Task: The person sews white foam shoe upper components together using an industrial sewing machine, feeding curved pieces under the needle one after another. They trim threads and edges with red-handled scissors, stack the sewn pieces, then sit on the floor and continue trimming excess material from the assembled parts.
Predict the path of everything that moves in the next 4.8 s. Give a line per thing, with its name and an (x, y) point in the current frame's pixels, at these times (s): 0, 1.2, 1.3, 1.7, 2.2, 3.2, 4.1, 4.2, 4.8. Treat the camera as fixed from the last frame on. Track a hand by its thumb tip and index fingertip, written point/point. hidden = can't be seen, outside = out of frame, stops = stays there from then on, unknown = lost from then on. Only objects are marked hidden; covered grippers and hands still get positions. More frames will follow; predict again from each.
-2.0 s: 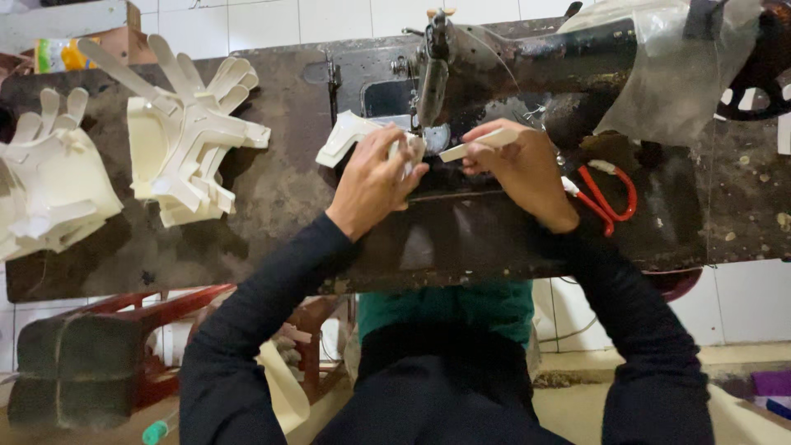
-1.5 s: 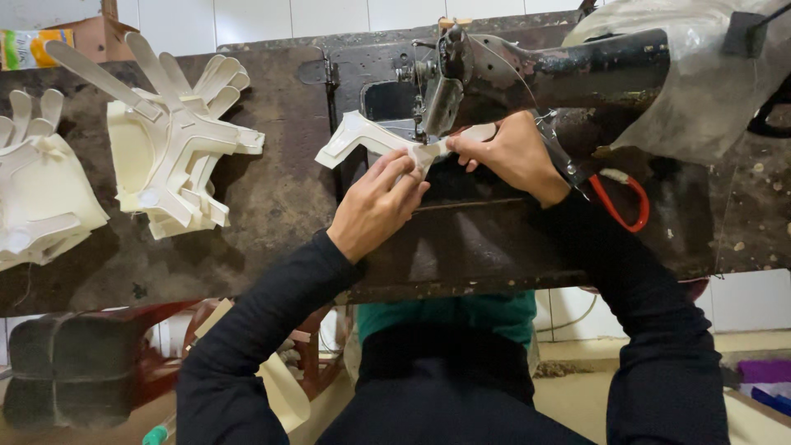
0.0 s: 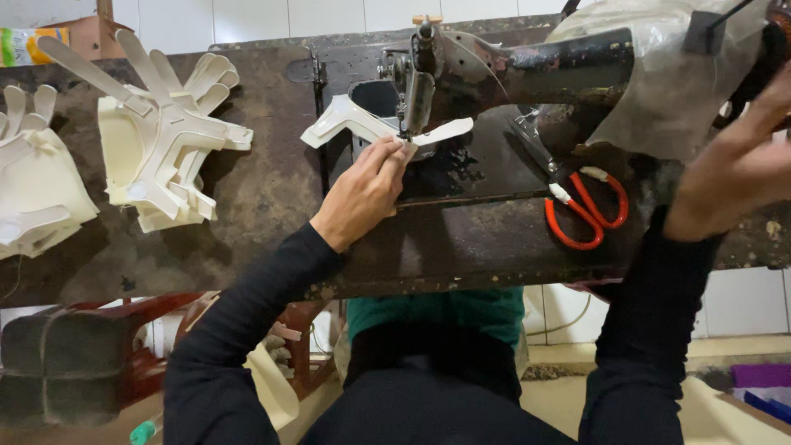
white Y-shaped shoe upper piece: (358, 121) (364, 98) (364, 98) (362, 100) (360, 98) (423, 164) (421, 155) stops
white foam strap: (442, 131) (426, 137) (427, 138) (425, 138) (448, 129) (397, 95) hidden hidden hidden
left hand: (397, 175)/(404, 148) (394, 159)/(393, 144) (393, 159)/(395, 143) (394, 159)/(394, 146) (394, 148)/(397, 128) (409, 172)/(405, 154) (393, 163)/(400, 147) stops
right hand: (736, 87)/(736, 77) (447, 146)/(439, 136) (448, 147)/(439, 135) (446, 147)/(440, 135) (449, 99)/(450, 70) (439, 96)/(452, 44) (454, 110)/(452, 102) (454, 109)/(453, 103) (450, 103)/(452, 83)

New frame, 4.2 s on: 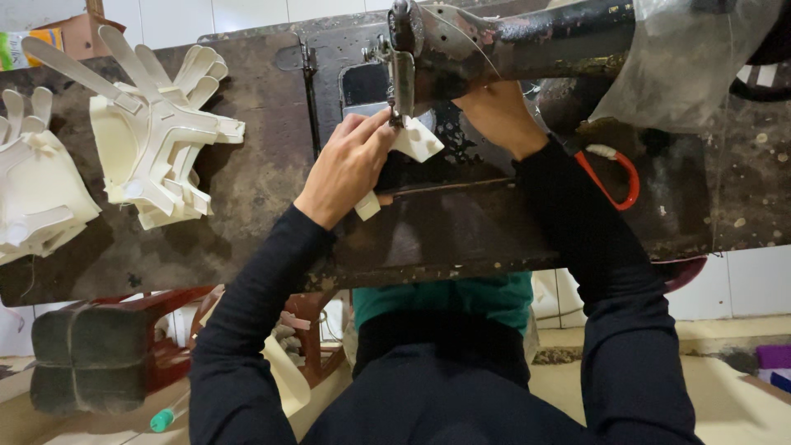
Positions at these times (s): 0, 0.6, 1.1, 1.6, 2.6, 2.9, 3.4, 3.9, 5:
white Y-shaped shoe upper piece: (410, 140) (410, 140) (430, 162) (433, 157) (383, 106) (387, 110) (381, 90) (381, 75) (372, 37)
white foam strap: hidden hidden (360, 116) (376, 135) (403, 166) (403, 170) (405, 156) (403, 145) hidden
left hand: (386, 146)/(389, 131) (382, 147)/(387, 135) (413, 172)/(408, 163) (383, 130)/(381, 117) (405, 164)/(389, 164) (403, 154)/(385, 110) (402, 163)/(387, 108) (402, 159)/(388, 109) (397, 133)/(397, 107)
right hand: (448, 88)/(446, 82) (442, 82)/(443, 60) (439, 78)/(444, 41) (447, 85)/(444, 67) (440, 72)/(444, 38) (437, 125)/(437, 117) (433, 157)/(417, 139) (433, 157)/(416, 139) (447, 93)/(441, 100)

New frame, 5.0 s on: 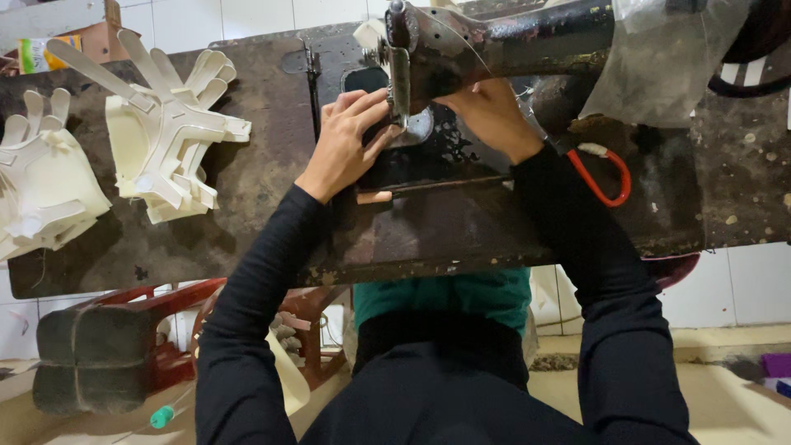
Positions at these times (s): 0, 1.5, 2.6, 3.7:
white Y-shaped shoe upper piece: (372, 40) (318, 202) (348, 202) (339, 173)
left hand: (395, 130)/(395, 106) (406, 173)/(396, 151) (413, 167)/(405, 144) (420, 157)/(391, 131)
right hand: (444, 94)/(438, 101) (432, 116)/(431, 114) (429, 149)/(417, 133) (431, 146)/(417, 129)

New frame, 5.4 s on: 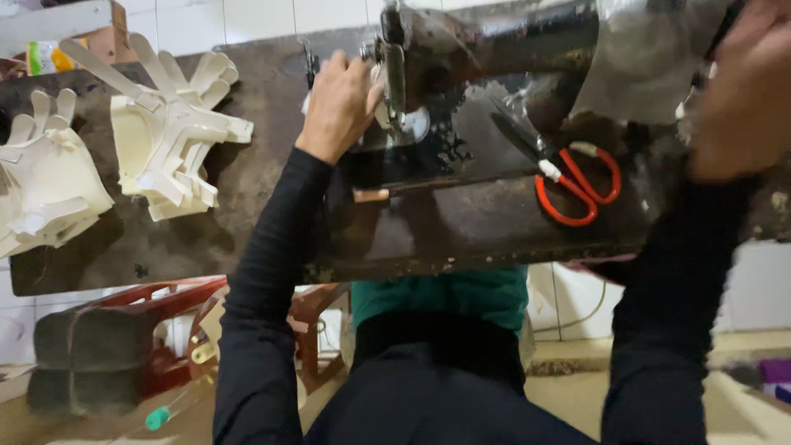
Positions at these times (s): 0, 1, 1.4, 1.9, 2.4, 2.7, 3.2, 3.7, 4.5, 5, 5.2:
white Y-shaped shoe upper piece: (374, 89) (315, 71) (309, 83) (298, 156) (300, 155) (307, 182) (366, 314) (301, 322) (205, 150) (170, 131) (181, 137)
white foam strap: hidden (287, 7) (274, 26) (247, 94) (252, 94) (257, 117) (351, 244) (283, 261) (150, 59) (124, 65) (126, 70)
red-handled scissors: (557, 161) (557, 161) (557, 161) (496, 218) (416, 194) (506, 186) (527, 163) stops
left hand: (380, 88)/(364, 78) (298, 55)/(289, 65) (293, 68)/(290, 72) (285, 133)/(293, 114) (290, 138)/(296, 115) (299, 171)/(305, 147) (350, 303)/(365, 267) (262, 263)/(269, 231) (77, 142)/(47, 131) (159, 139)/(133, 129) (143, 130)/(128, 127)

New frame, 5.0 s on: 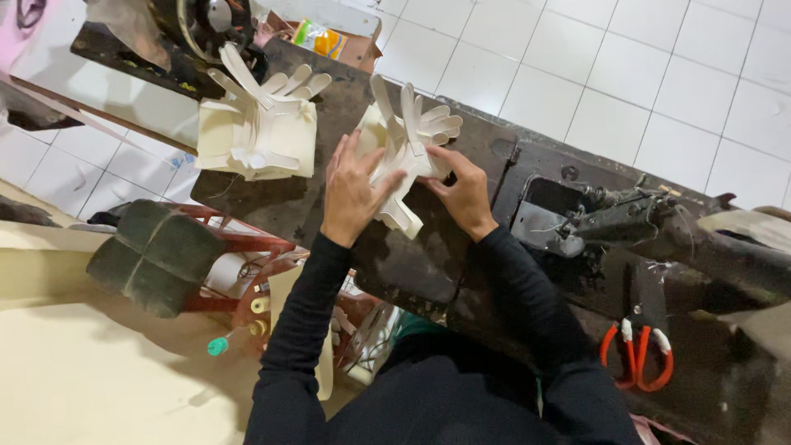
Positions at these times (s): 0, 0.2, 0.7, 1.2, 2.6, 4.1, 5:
white Y-shaped shoe upper piece: (405, 171) (410, 178) (413, 186) (420, 170) hidden hidden hidden
red-handled scissors: (637, 324) (637, 324) (637, 324) (637, 324) (637, 324) (637, 324) (632, 359)
stack of white foam shoe uppers: (395, 155) (397, 161) (400, 167) (410, 165) (323, 129) (490, 278) (520, 363)
stack of white foam shoe uppers: (257, 130) (257, 130) (257, 130) (257, 130) (302, 160) (459, 300) hidden
left hand: (399, 175)/(380, 154) (390, 161)/(374, 148) (413, 184)/(371, 146) (419, 189)/(391, 164) (287, 129)/(255, 128) (487, 325)/(498, 313) (538, 382)/(544, 376)
right hand: (423, 181)/(430, 146) (430, 177)/(436, 143) (433, 191)/(426, 151) (422, 205)/(441, 184) (316, 159)/(333, 161) (480, 341)/(512, 323) (626, 399)/(646, 382)

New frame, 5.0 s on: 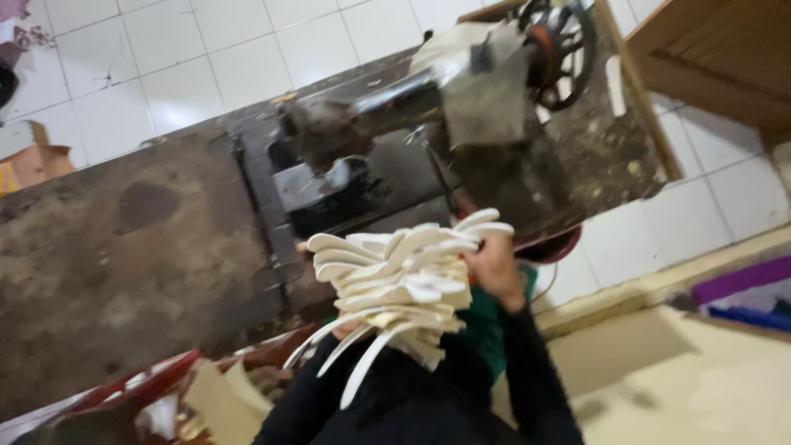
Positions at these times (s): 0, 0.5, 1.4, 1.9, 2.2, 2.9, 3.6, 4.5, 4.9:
red-handled scissors: (457, 208) (665, 226) (774, 268) (708, 246) (690, 275) (684, 266) outside outside outside
stack of white foam shoe uppers: (395, 282) (537, 228) (696, 251) (599, 226) (577, 263) (574, 261) outside outside outside
grey padded stool: hidden hidden (442, 409) (442, 409) (427, 399) (436, 388) outside hidden hidden
left hand: (399, 289)/(406, 278) (523, 213)/(520, 204) outside/(726, 291) (419, 344)/(392, 357) (418, 430)/outside (415, 415)/outside outside outside outside
right hand: (456, 246)/(460, 221) (633, 232)/(608, 206) (749, 254)/(666, 244) (666, 253)/(606, 237) (649, 291)/(587, 273) (647, 288)/(583, 263) outside outside outside

